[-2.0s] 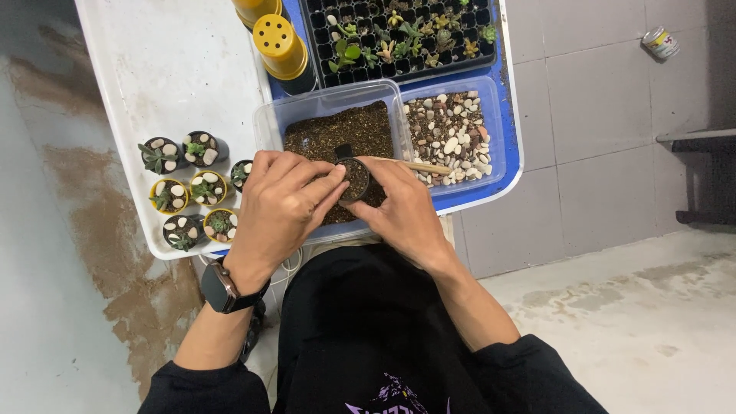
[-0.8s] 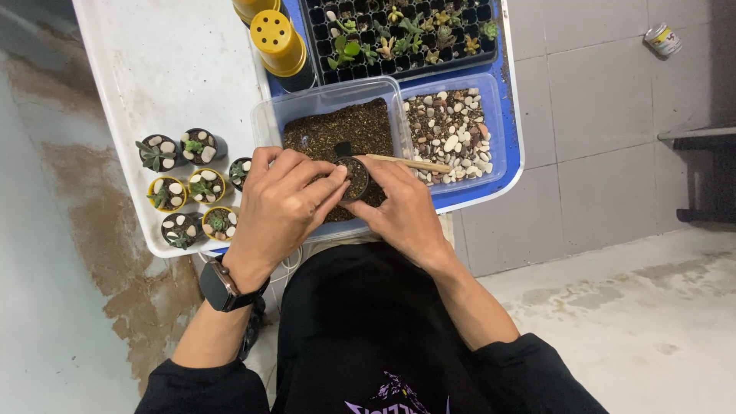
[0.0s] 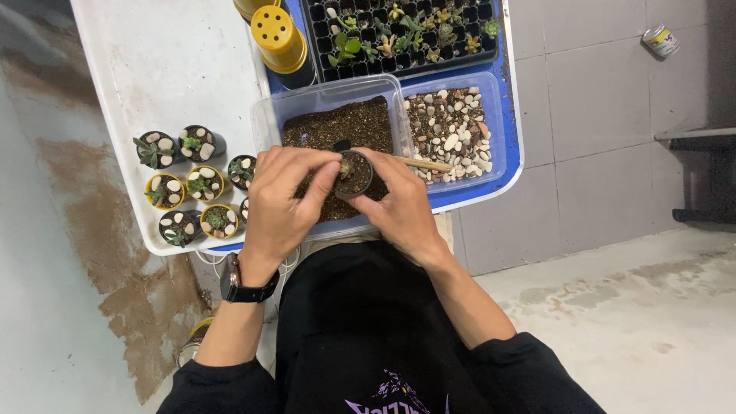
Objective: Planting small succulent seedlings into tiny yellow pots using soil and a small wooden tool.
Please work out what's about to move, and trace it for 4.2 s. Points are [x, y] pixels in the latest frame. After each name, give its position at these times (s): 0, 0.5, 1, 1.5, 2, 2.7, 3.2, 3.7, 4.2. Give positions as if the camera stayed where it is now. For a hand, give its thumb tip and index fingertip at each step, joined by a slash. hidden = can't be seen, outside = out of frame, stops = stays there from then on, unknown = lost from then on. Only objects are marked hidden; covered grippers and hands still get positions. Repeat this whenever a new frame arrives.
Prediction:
small black pot with succulent: [352, 174] [354, 169] [352, 174] [348, 176] [348, 175] [334, 166] [331, 167] [326, 160] [319, 152]
small trowel with wooden handle: [403, 161] [403, 161] [403, 161] [403, 161] [403, 161] [403, 161] [403, 161] [403, 161] [381, 147]
left hand: [333, 163]/[343, 159] [313, 185]/[339, 146] [353, 170]/[341, 149] [351, 177]/[343, 149] [357, 181]/[345, 151] [344, 169]/[341, 139] [342, 164]/[344, 138] [330, 161]/[327, 135] [323, 153]/[319, 130]
right hand: [344, 195]/[350, 150] [345, 194]/[357, 147] [348, 192]/[352, 148] [346, 196]/[351, 153] [349, 197]/[352, 153] [352, 202]/[356, 144] [370, 188]/[378, 149] [399, 166]/[406, 139] [428, 179]/[426, 167]

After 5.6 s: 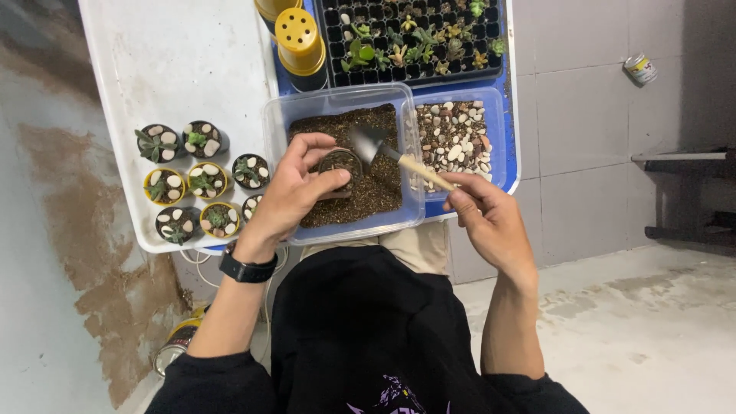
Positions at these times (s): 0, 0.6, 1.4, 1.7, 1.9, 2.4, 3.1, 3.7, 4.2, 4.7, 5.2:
small black pot with succulent: [338, 170] [342, 187] [340, 148] [341, 147] [339, 148] [340, 162] [345, 188] [348, 180] [344, 165] [337, 156] [332, 157]
small trowel with wooden handle: [409, 163] [402, 167] [406, 189] [397, 187] [392, 188] [417, 157] [405, 167] [406, 164] [427, 152] [404, 165] [395, 185]
left hand: [347, 176]/[332, 141] [355, 193]/[340, 141] [346, 145]/[331, 131] [344, 146]/[329, 129] [343, 144]/[327, 128] [347, 164]/[337, 139] [352, 193]/[349, 150] [355, 193]/[356, 157] [366, 191]/[347, 140] [367, 173]/[333, 131] [362, 173]/[329, 125]
right hand: [453, 190]/[441, 174] [458, 183]/[443, 169] [456, 207]/[439, 190] [452, 202]/[435, 185] [444, 203]/[427, 187] [470, 179]/[458, 164] [463, 181]/[448, 168] [454, 181]/[437, 166] [476, 185]/[464, 168] [446, 188]/[436, 171] [450, 167]/[446, 169]

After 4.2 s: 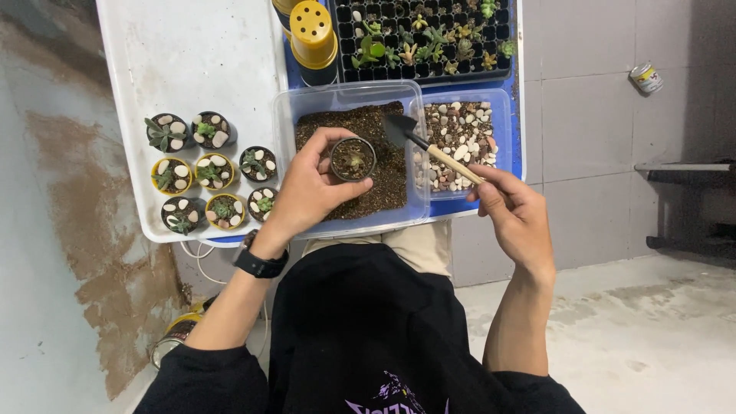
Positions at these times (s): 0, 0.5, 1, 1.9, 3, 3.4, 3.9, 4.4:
small trowel with wooden handle: [435, 151] [411, 163] [401, 182] stops
left hand: [373, 187]/[356, 135] [375, 168]/[343, 126] [371, 168]/[339, 120] [373, 173]/[343, 129] [375, 175]/[344, 131] [374, 175]/[351, 133] [372, 174]/[347, 131] [376, 178]/[346, 133]
right hand: [482, 184]/[471, 167] [452, 186]/[443, 169] [457, 165]/[453, 167] [474, 175]/[485, 168] [474, 173]/[473, 169] [498, 168]/[487, 163] [490, 177]/[486, 177] [483, 183]/[481, 176]

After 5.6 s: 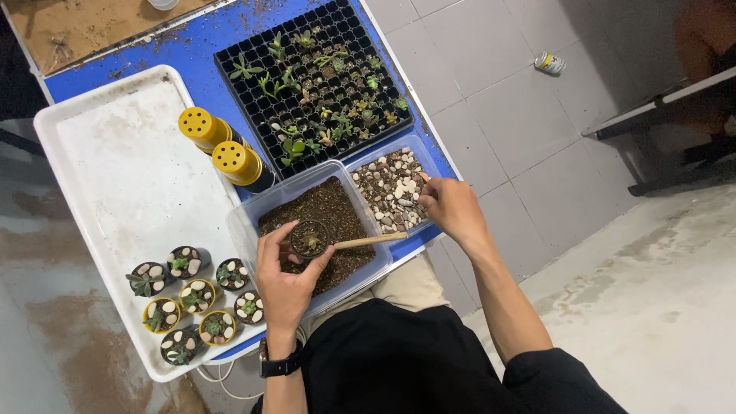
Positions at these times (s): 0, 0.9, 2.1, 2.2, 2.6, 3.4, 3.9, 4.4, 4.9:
small black pot with succulent: [309, 239] [324, 221] [363, 217] [364, 219] [367, 220] [365, 219] [352, 214] [359, 212] [366, 218]
oval white pebble: hidden hidden hidden hidden [368, 202] [371, 205] [347, 201] [350, 200] [349, 207]
round white pebble: hidden hidden hidden hidden hidden [379, 210] [360, 201] stops
left hand: [331, 249]/[293, 222] [350, 227]/[308, 198] [380, 238]/[356, 190] [382, 239]/[357, 191] [382, 243]/[361, 194] [383, 241]/[358, 192] [379, 225]/[337, 194] [382, 222]/[338, 200] [386, 225]/[352, 207]
right hand: [419, 202]/[423, 201] [428, 187]/[428, 180] [387, 195]/[377, 200] [388, 194]/[377, 201] [380, 193]/[372, 201] [380, 208]/[373, 205] [392, 213]/[388, 201] [379, 225]/[379, 215] [361, 218]/[355, 215]

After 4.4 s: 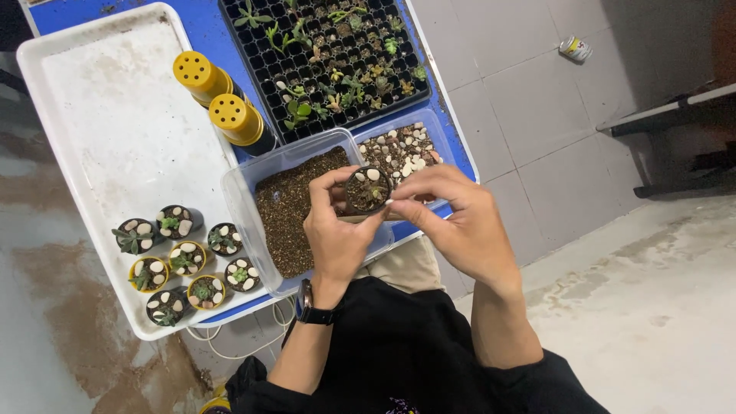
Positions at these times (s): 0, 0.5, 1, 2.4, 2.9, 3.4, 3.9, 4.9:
small black pot with succulent: [368, 190] [375, 197] [369, 192] [343, 182] [347, 182] [352, 181] [369, 180] [377, 183]
oval white pebble: [360, 176] [358, 184] [355, 192] [329, 189] [334, 188] [338, 186] [356, 187] [363, 191]
round white pebble: [373, 175] [374, 175] [375, 176] [343, 165] [346, 164] [352, 163] [369, 163] [375, 167]
cream pebble: hidden hidden hidden hidden hidden [437, 178] [412, 172] [393, 174]
left hand: [392, 203]/[347, 175] [395, 206]/[362, 184] [399, 203]/[352, 175] [378, 184]/[320, 171] [384, 185]/[324, 172] [387, 183]/[328, 169] [395, 192]/[346, 171] [399, 197]/[352, 173]
right hand: [391, 207]/[392, 196] [371, 197]/[366, 193] [414, 164]/[410, 152] [428, 201]/[437, 196] [434, 194]/[434, 192] [437, 180]/[440, 175] [416, 174]/[420, 159] [396, 171]/[403, 157]

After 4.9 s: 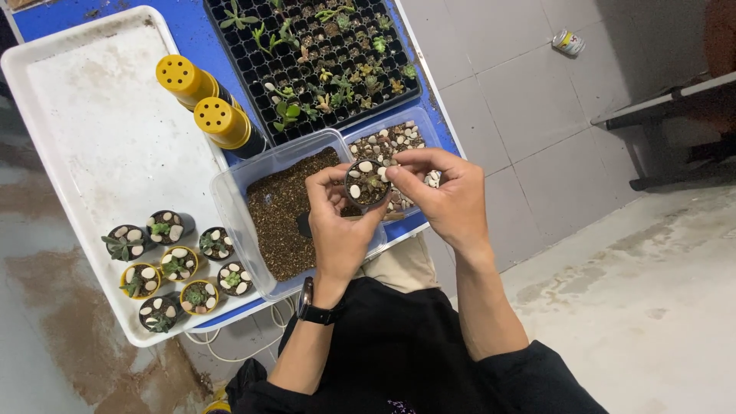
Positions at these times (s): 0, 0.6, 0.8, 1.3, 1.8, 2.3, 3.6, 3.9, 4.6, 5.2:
small black pot with succulent: [368, 183] [359, 182] [359, 184] [362, 187] [300, 198] [168, 219] [205, 211] stops
oval white pebble: [354, 191] [352, 195] [352, 197] [352, 198] [289, 210] [153, 224] hidden hidden hidden hidden
round white pebble: [366, 167] [351, 168] [350, 169] [355, 171] [296, 180] [171, 201] hidden hidden hidden hidden
cream pebble: [383, 174] [371, 166] [371, 169] [375, 173] [318, 185] [189, 210] hidden hidden hidden hidden
left hand: [390, 196]/[343, 174] [379, 194]/[333, 175] [377, 195]/[333, 177] [382, 196]/[337, 177] [337, 210]/[287, 176] [202, 237]/[161, 195] [176, 214]/[176, 174] [113, 147]/[140, 113] [224, 136]/[238, 122] [222, 137]/[240, 121]
right hand: [386, 171]/[393, 156] [379, 196]/[379, 190] [372, 203]/[373, 196] [372, 200]/[387, 183] [451, 164]/[452, 160] [454, 171]/[449, 165] [446, 172]/[443, 165] [451, 174]/[446, 168] [444, 179]/[438, 172] [443, 180]/[440, 169]

